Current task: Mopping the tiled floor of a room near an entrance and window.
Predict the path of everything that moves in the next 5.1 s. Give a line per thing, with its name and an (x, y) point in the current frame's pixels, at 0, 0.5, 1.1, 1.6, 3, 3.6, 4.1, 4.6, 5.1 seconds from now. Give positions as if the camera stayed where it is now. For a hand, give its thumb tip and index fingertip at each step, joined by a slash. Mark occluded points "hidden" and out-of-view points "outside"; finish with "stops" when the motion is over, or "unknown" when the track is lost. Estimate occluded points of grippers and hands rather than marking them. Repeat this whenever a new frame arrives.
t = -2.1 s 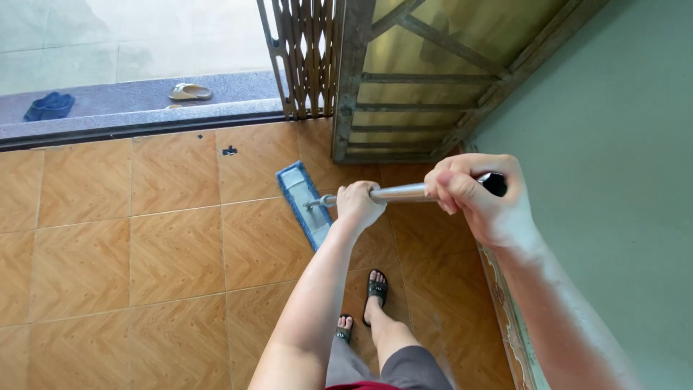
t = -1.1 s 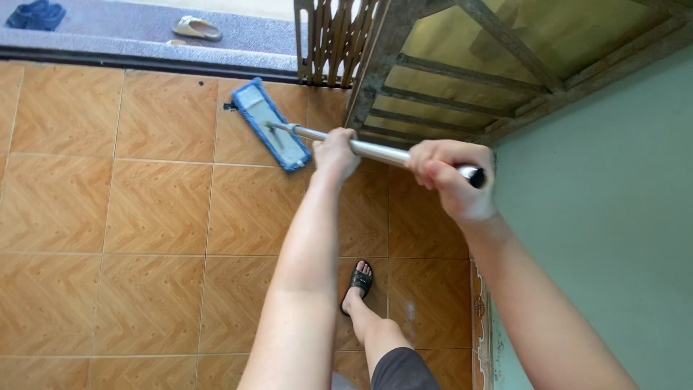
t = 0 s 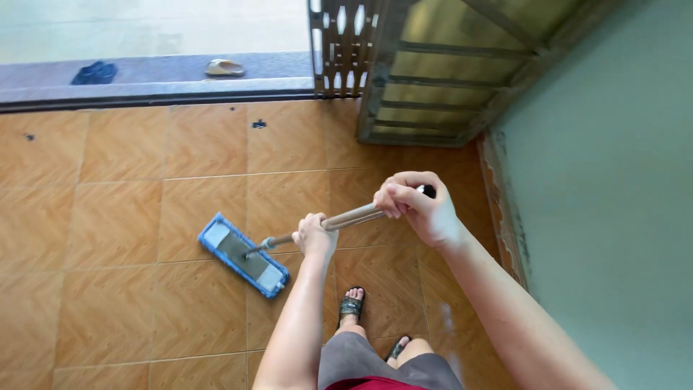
blue flat mop with metal handle: (270, 243) (521, 169) (614, 174) (449, 157) (633, 186) (606, 241) (387, 245) (287, 281) (501, 281)
left hand: (331, 220)/(328, 224) (542, 198)/(530, 199) (615, 221)/(611, 219) (489, 190)/(482, 188) (611, 232)/(600, 226) (625, 282)/(611, 281) (431, 246)/(422, 243) (334, 272)/(331, 273) (524, 288)/(512, 285)
right hand: (393, 190)/(403, 210) outside outside (653, 168)/(651, 194) outside outside (568, 283)/(567, 296) (422, 281)/(419, 300) outside

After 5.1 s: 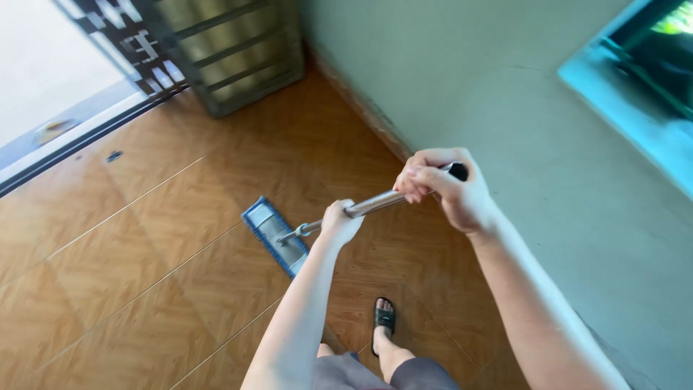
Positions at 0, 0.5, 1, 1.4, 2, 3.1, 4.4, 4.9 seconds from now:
blue flat mop with metal handle: (303, 230) (471, 148) (429, 184) (297, 280) outside (530, 255) outside outside
left hand: (364, 212)/(357, 216) (483, 172)/(476, 165) (474, 189)/(464, 192) (371, 233)/(363, 238) (239, 385)/(239, 382) (534, 251)/(538, 242) outside (401, 378)/(395, 377)
right hand: (415, 171)/(423, 192) (553, 170)/(561, 185) (586, 177)/(593, 197) (438, 221)/(456, 238) outside outside outside outside

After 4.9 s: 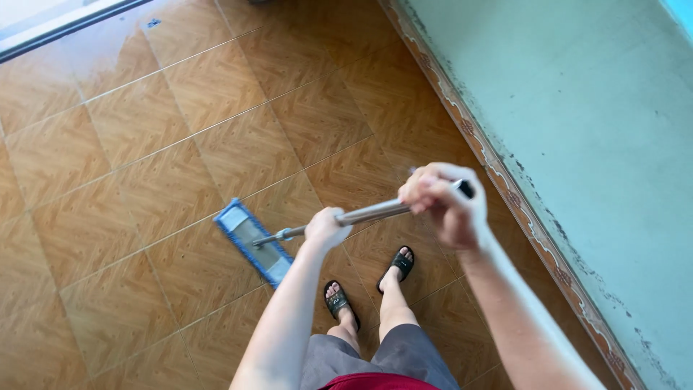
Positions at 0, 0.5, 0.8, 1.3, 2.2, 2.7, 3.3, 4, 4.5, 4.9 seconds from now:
blue flat mop with metal handle: (285, 234) (472, 150) (489, 114) (414, 136) (130, 338) (271, 267) (599, 226) (451, 305) (298, 353) (375, 350)
left hand: (349, 224)/(345, 225) (491, 180)/(487, 179) (502, 153)/(494, 153) (463, 147)/(457, 149) (220, 291)/(215, 293) (341, 236)/(338, 238) (603, 238)/(596, 235) (495, 270)/(484, 268) (347, 319)/(337, 303) (405, 317)/(410, 300)
right hand: (427, 182)/(431, 204) (626, 172)/(618, 189) (599, 170)/(604, 183) (611, 113)/(608, 137) (206, 294)/(216, 305) (412, 229)/(413, 250) outside outside outside outside

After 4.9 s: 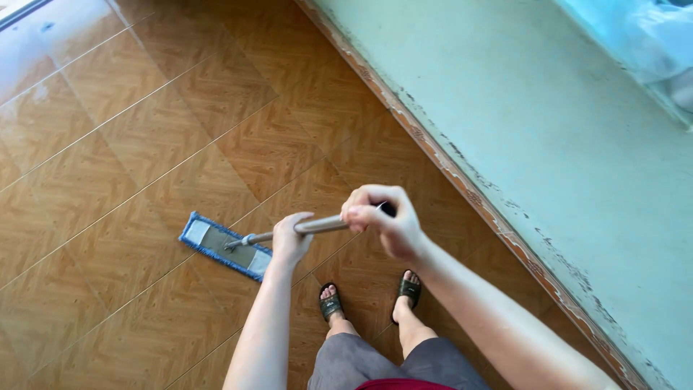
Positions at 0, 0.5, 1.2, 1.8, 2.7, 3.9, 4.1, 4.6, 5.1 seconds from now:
blue flat mop with metal handle: (249, 239) (454, 136) (451, 197) (249, 268) (408, 138) (480, 254) (407, 284) (322, 309) (502, 245)
left hand: (311, 231)/(311, 214) (473, 165)/(471, 143) (507, 193)/(497, 191) (310, 241)/(306, 244) (422, 174)/(416, 150) (518, 232)/(502, 231) (450, 235)/(437, 237) (369, 275)/(364, 276) (509, 235)/(500, 235)
right hand: (353, 211)/(361, 223) (570, 189)/(579, 201) outside (365, 211)/(369, 224) (522, 236)/(531, 238) outside (603, 208)/(606, 223) (477, 262)/(484, 276) outside

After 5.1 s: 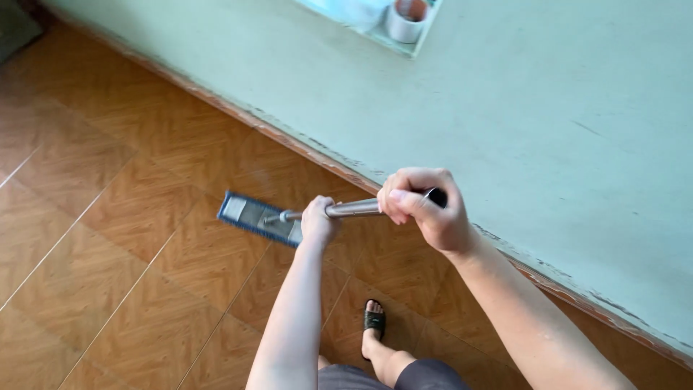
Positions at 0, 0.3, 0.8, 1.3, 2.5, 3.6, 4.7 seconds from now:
blue flat mop with metal handle: (285, 216) (353, 180) (329, 260) outside (351, 200) (181, 380) (502, 273)
left hand: (342, 205)/(335, 208) (385, 190)/(374, 190) (381, 235)/(375, 227) (271, 322)/(265, 323) (383, 205)/(376, 205) (259, 337)/(254, 332) (519, 287)/(522, 264)
right hand: (395, 195)/(409, 215) (432, 214)/(445, 230) (452, 194)/(456, 212) (285, 310)/(294, 320) (432, 252)/(437, 265) (296, 344)/(304, 347) (636, 328)/(653, 339)

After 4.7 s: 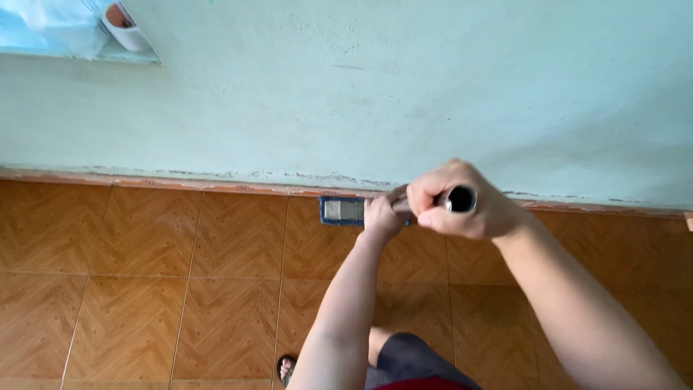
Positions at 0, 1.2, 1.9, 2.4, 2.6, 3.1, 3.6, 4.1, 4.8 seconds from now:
blue flat mop with metal handle: (362, 210) (271, 221) (344, 223) (168, 236) (56, 249) (39, 243) (206, 244) (282, 225) outside
left hand: (410, 210)/(407, 187) (327, 220)/(309, 183) (398, 212)/(392, 213) (252, 236)/(249, 225) (196, 258)/(169, 233) (185, 268)/(151, 250) (282, 220)/(277, 204) (348, 194)/(342, 197) (149, 386)/(140, 382)
right hand: (427, 218)/(446, 221) (350, 202)/(361, 211) (392, 221)/(409, 220) (224, 260)/(240, 260) (171, 263)/(180, 266) (150, 262)/(154, 269) (228, 208)/(237, 222) (337, 155)/(354, 175) outside

